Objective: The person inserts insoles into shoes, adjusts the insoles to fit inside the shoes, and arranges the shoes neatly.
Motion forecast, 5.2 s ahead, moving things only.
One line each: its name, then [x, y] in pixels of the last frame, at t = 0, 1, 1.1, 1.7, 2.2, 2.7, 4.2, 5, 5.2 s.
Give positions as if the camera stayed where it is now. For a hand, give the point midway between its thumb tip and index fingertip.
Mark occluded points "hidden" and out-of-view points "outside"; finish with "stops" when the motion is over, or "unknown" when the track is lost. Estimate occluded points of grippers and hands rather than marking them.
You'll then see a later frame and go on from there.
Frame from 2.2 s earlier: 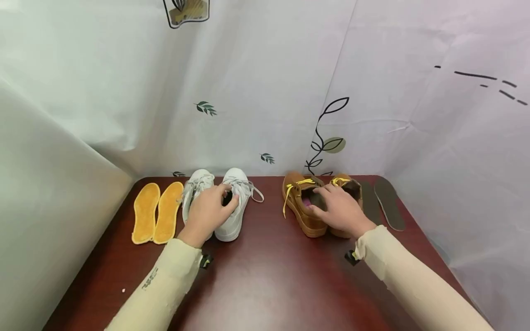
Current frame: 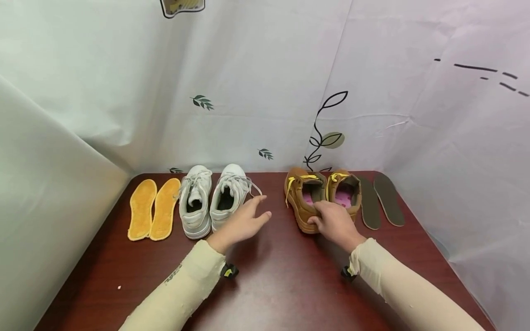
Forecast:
brown shoe with yellow laces: [305, 200] [290, 205] [287, 206] [282, 212] [280, 222] [278, 228] stops
left hand: [265, 205] [262, 196] [262, 197] [266, 205] [264, 213] [262, 219] [265, 208] stops
right hand: [310, 221] [294, 231] [291, 233] [282, 244] [275, 250] [270, 254] [272, 253] [351, 212] [366, 203]

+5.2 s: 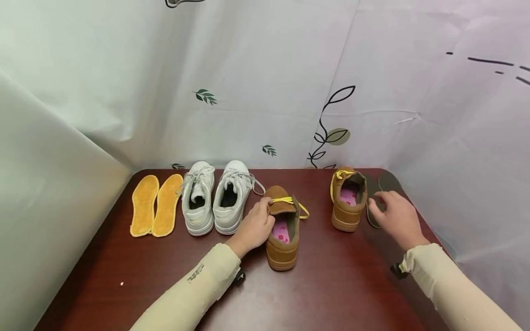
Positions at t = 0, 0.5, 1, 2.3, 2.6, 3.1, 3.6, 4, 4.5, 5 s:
dark olive insole: [374, 197] [374, 197] [375, 199] [379, 211] [380, 212] [380, 218] [380, 219] [381, 221] [384, 225] [389, 224]
right hand: [372, 202] [372, 207] [367, 208] [374, 215] [373, 213] [373, 219] [373, 218] [376, 219] [379, 226] [386, 225]

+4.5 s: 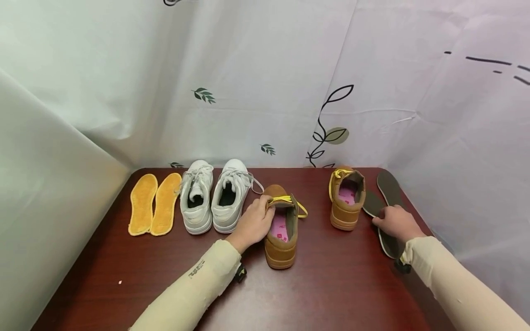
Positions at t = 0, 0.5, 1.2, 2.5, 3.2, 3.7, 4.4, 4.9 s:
dark olive insole: [382, 223] [387, 223] [388, 213] [370, 211] [344, 233] [334, 244] [322, 254] [311, 248]
right hand: [378, 225] [384, 224] [392, 215] [373, 213] [341, 233] [332, 244] [318, 252] [306, 245]

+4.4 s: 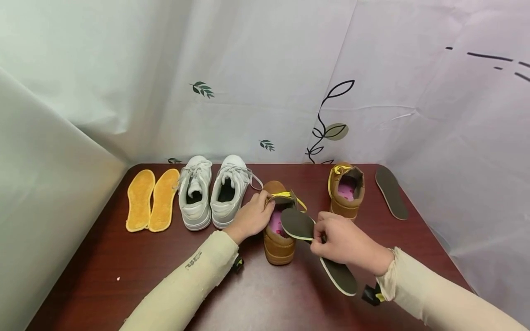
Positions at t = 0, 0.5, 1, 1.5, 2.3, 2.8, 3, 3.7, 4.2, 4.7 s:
dark olive insole: [323, 250] [311, 244] [300, 235] [294, 230] [294, 239] [294, 232] [292, 230] [289, 231] [288, 228] [285, 221]
right hand: [318, 248] [307, 241] [295, 235] [287, 231] [292, 245] [292, 239] [290, 236] [286, 245] [293, 248] [288, 236]

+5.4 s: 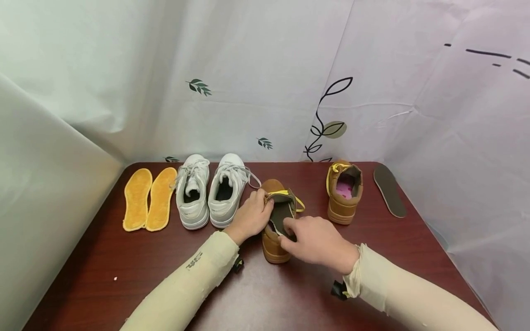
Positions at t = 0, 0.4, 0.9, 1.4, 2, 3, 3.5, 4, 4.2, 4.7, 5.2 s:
right hand: [284, 241] [284, 236] [278, 229] [283, 238] [278, 234] [284, 233] [283, 235] [281, 238] [279, 231] [277, 229] [276, 225]

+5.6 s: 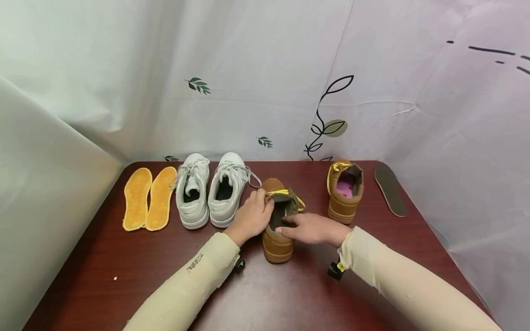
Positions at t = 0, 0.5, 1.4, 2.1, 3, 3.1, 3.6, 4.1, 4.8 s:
dark olive insole: [279, 216] [279, 216] [278, 217] [280, 218] [287, 232] [288, 233] [292, 240] [298, 236] [292, 227]
right hand: [276, 227] [277, 234] [284, 233] [287, 237] [292, 254] [287, 239] [280, 234] [292, 237] [287, 230]

